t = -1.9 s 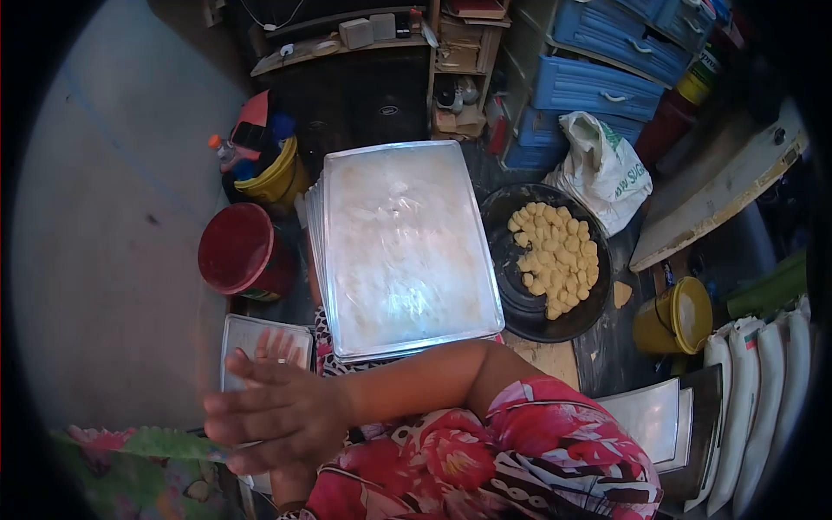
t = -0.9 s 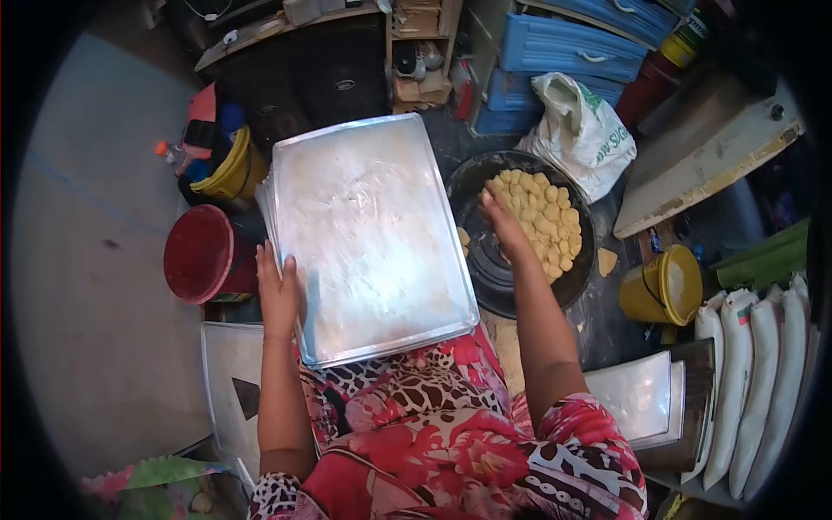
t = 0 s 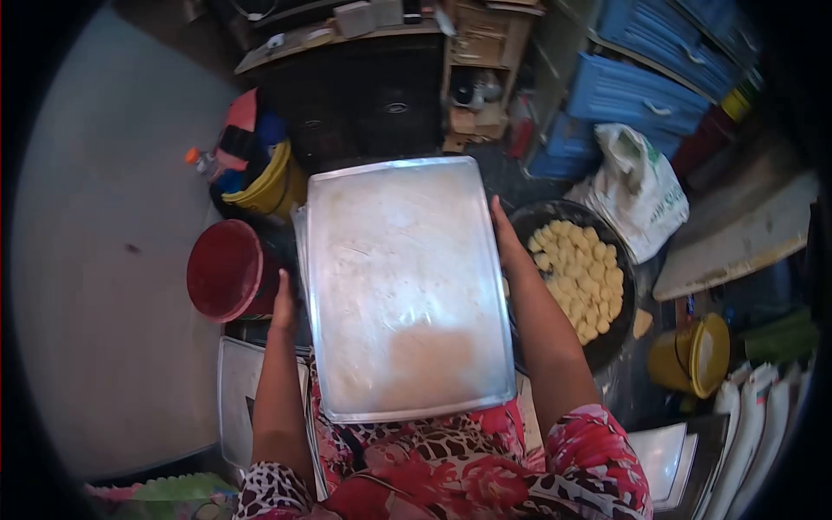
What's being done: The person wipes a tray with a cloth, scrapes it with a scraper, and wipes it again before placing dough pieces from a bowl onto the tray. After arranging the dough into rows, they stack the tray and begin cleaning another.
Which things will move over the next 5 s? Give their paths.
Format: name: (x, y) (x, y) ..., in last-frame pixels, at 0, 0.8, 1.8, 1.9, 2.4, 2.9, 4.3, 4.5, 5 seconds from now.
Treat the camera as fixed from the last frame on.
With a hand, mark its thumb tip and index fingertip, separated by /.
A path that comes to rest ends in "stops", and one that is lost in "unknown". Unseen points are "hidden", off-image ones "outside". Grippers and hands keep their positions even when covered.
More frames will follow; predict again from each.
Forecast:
stack of metal baking trays: (407, 286) (372, 282) (387, 271) stops
left hand: (281, 266)/(294, 268) (287, 260)/(310, 257) (545, 260)/(538, 231) (547, 275)/(537, 246) (538, 275)/(535, 249) (548, 285)/(548, 261) (547, 301)/(546, 278) (545, 306)/(545, 283) (547, 307)/(545, 286)
right hand: (492, 193)/(463, 201) (430, 180)/(415, 192) (509, 229)/(518, 212) (540, 242)/(553, 238) (559, 283)/(570, 273) (599, 282)/(608, 275) (577, 305)/(581, 316) (571, 308)/(587, 319) (541, 316)/(565, 316)

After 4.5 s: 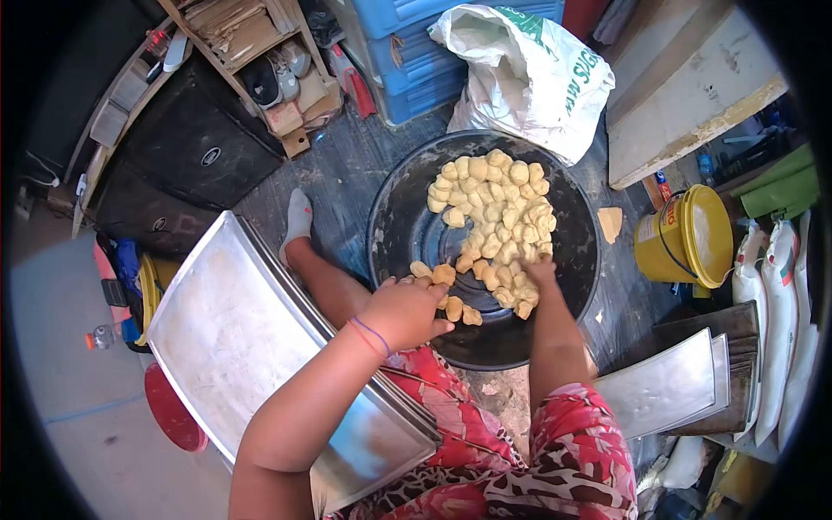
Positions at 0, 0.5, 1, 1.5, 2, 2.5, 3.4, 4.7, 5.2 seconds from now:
stack of metal baking trays: (266, 348) (266, 348) (266, 348) (266, 348) (266, 348) (266, 348) (275, 380) (254, 413) (239, 406)
left hand: (446, 325)/(438, 285) (449, 325)/(441, 288) (455, 348)/(452, 306) (247, 435)/(239, 399) (257, 447)/(222, 418) (241, 423)/(231, 414) (245, 426)/(239, 423) (233, 446)/(231, 435) (244, 457)/(244, 454)
right hand: (515, 255)/(542, 253) (483, 279)/(515, 261) (474, 307)/(484, 277) (499, 321)/(499, 257) (281, 450)/(227, 410) (231, 443)/(207, 379) (232, 426)/(215, 375) (232, 423)/(219, 377) (225, 420)/(210, 360)

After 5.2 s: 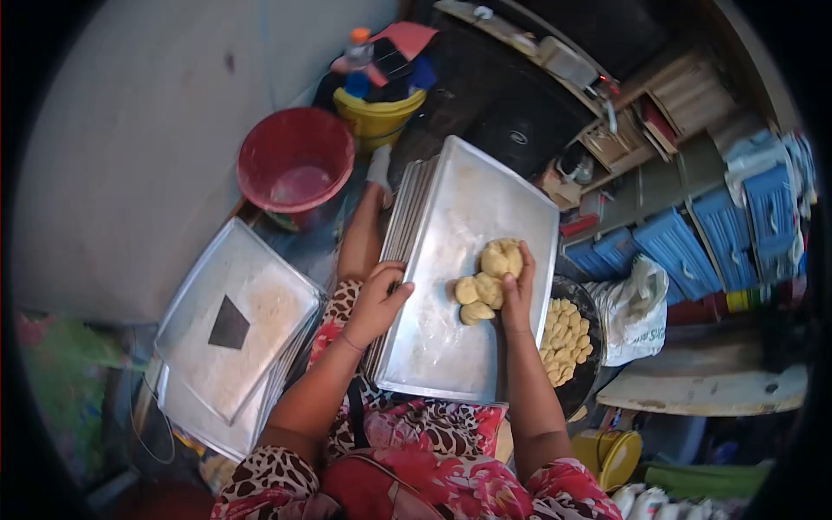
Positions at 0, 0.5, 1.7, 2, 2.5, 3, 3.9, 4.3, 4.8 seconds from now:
dough piece: hidden hidden (611, 207) (594, 210) (626, 219) (626, 219) (626, 219) (552, 207) (528, 207)
dough piece: hidden hidden hidden (521, 228) (522, 236) (535, 226) (540, 217) stops
left hand: (412, 287)/(402, 283) (405, 283)/(398, 279) (483, 195)/(492, 181) (495, 189)/(502, 185) (501, 194)/(499, 181) (516, 206)/(516, 193) (522, 226)/(520, 215) (499, 200)/(503, 182) (479, 189)/(481, 161)
right hand: (504, 272)/(520, 241) (540, 295)/(543, 286) (529, 200)/(522, 186) (538, 197)/(548, 192) (524, 241)/(534, 229) (533, 235)/(536, 224) (533, 218)/(543, 201) (520, 220)/(521, 197) (502, 230)/(507, 217)

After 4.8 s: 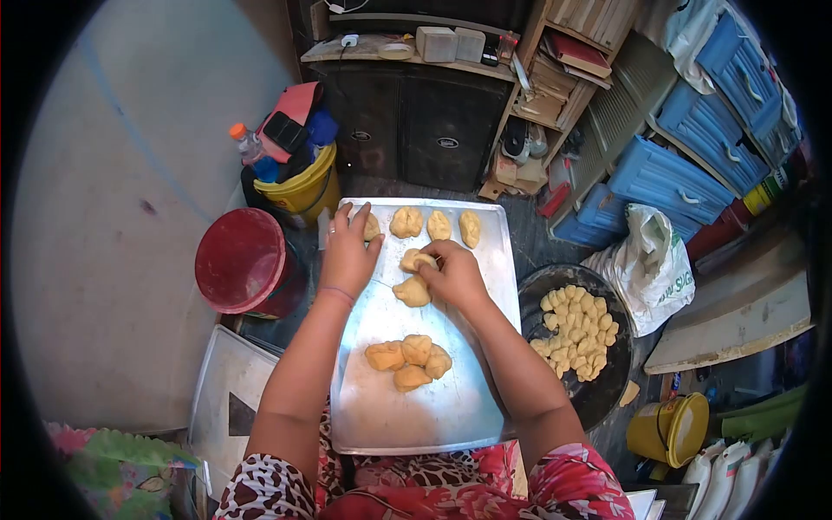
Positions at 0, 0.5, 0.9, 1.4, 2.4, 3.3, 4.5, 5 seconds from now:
dough piece: (412, 291) (377, 260) stops
dough piece: (416, 348) (416, 348) (416, 348) (416, 348) (416, 348) (454, 270) (447, 271) (447, 271)
dough piece: (438, 361) (438, 361) (438, 361) (438, 361) (439, 359) (471, 264) (476, 271) (476, 271)
dough piece: (383, 355) (383, 355) (383, 355) (383, 355) (383, 355) (383, 355) (379, 335) (373, 317)
dough piece: (412, 377) (412, 377) (412, 377) (412, 377) (412, 377) (412, 377) (412, 377) (417, 360)
left hand: (377, 233)/(365, 205) (378, 259)/(373, 238) (379, 227)/(372, 202) (410, 235)/(406, 211) (435, 276)/(437, 257) (448, 274)/(454, 256) (383, 354)/(386, 327) (370, 329)/(370, 305)
right hand: (416, 266)/(421, 247) (419, 280)/(429, 261) (436, 240)/(449, 219) (433, 252)/(442, 224) (435, 348)/(433, 324) (469, 274)/(474, 263) (467, 233)/(472, 207) (415, 369)/(411, 347)

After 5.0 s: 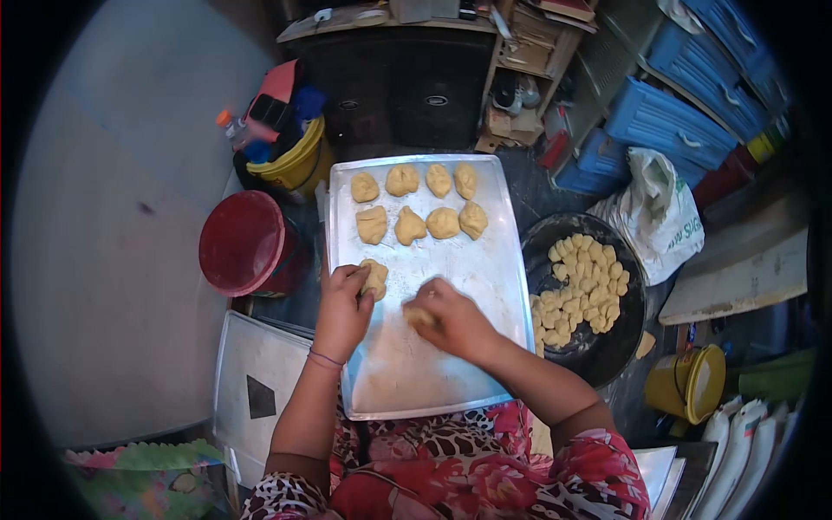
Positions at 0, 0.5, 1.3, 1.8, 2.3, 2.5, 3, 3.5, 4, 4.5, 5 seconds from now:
dough piece: (419, 316) (419, 270) (419, 270) (419, 270) (421, 273) (422, 274) (417, 278) stops
dough piece: hidden hidden hidden hidden hidden hidden (466, 291) (482, 266) (481, 269) stops
dough piece: hidden hidden hidden hidden hidden hidden hidden (434, 343) (434, 343) (434, 343) (413, 329)
left hand: (369, 290)/(367, 265) (424, 298)/(415, 264) (542, 369)/(555, 345) (457, 377)/(461, 347) (411, 283)/(416, 258) (414, 285)/(421, 265) (433, 322)/(427, 309) (461, 269)/(456, 267) (424, 276)/(423, 265) (403, 321)/(401, 304) (378, 329)/(366, 324)
right hand: (416, 325)/(411, 303) (511, 277)/(523, 245) (531, 320)/(547, 307) (598, 333)/(611, 309) (419, 386)/(406, 354) (430, 399)/(416, 356) (471, 295)/(472, 268) (476, 276)/(484, 250) (453, 289)/(453, 249) (470, 310)/(475, 268) (417, 342)/(421, 325)

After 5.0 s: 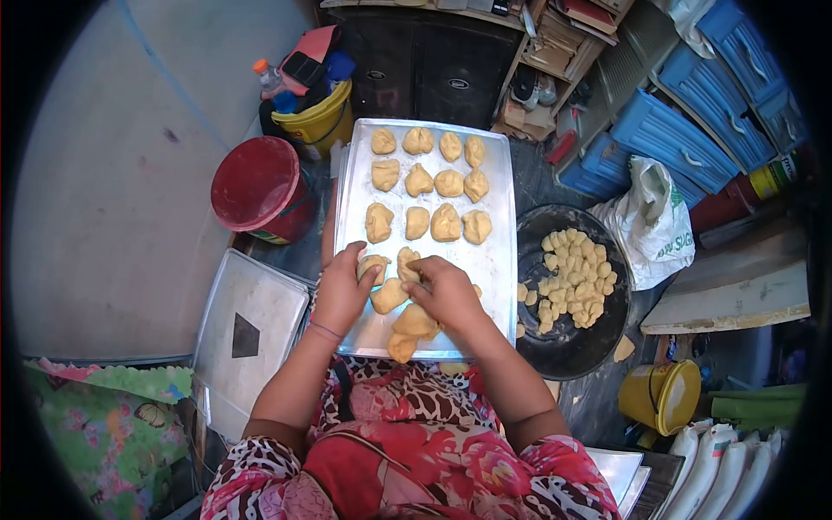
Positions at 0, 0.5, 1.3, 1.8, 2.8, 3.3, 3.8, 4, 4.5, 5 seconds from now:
dough piece: (389, 295) (430, 270) (447, 262) stops
dough piece: (402, 347) (402, 347) (402, 347) (402, 347) (407, 311) (403, 315) (411, 317) (411, 319) (411, 319) (414, 312)
dough piece: (451, 314) (451, 314) (451, 314) (470, 311) hidden hidden hidden (474, 316) stops
left hand: (376, 263)/(365, 258) (399, 265)/(393, 251) (435, 302)/(444, 274) (376, 334)/(378, 324) (407, 323)/(406, 298) (411, 283)/(407, 257) (408, 327)/(409, 301) (385, 285)/(382, 260) (411, 309)/(412, 283) (425, 347)/(430, 327)
right hand: (410, 280)/(416, 266) (425, 275)/(438, 260) (466, 305)/(474, 278) (456, 331)/(468, 304) (435, 333)/(437, 311) (449, 285)/(447, 255) (448, 328)/(451, 299) (474, 288)/(485, 260) (477, 320)/(479, 309) (461, 381)/(451, 370)

